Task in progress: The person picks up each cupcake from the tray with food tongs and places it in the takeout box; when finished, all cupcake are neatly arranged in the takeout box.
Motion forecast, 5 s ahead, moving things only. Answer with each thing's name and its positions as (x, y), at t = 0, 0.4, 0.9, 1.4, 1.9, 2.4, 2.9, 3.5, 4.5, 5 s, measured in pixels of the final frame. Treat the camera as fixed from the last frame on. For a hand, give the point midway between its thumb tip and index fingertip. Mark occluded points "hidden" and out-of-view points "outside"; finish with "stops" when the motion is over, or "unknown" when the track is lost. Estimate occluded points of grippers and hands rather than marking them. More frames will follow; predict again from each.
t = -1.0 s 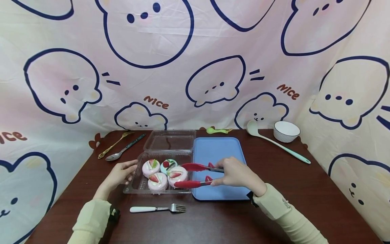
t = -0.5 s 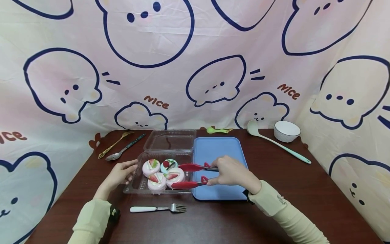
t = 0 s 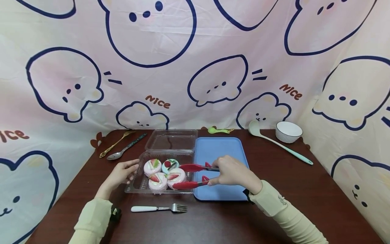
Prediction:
red food tongs: (203, 176) (203, 176) (203, 176) (203, 176) (204, 176) (221, 169) (254, 159) (277, 157) (274, 159) (276, 161)
right hand: (206, 179) (206, 179) (206, 179) (206, 179) (207, 178) (223, 171) (256, 163) (280, 164) (275, 167) (276, 170)

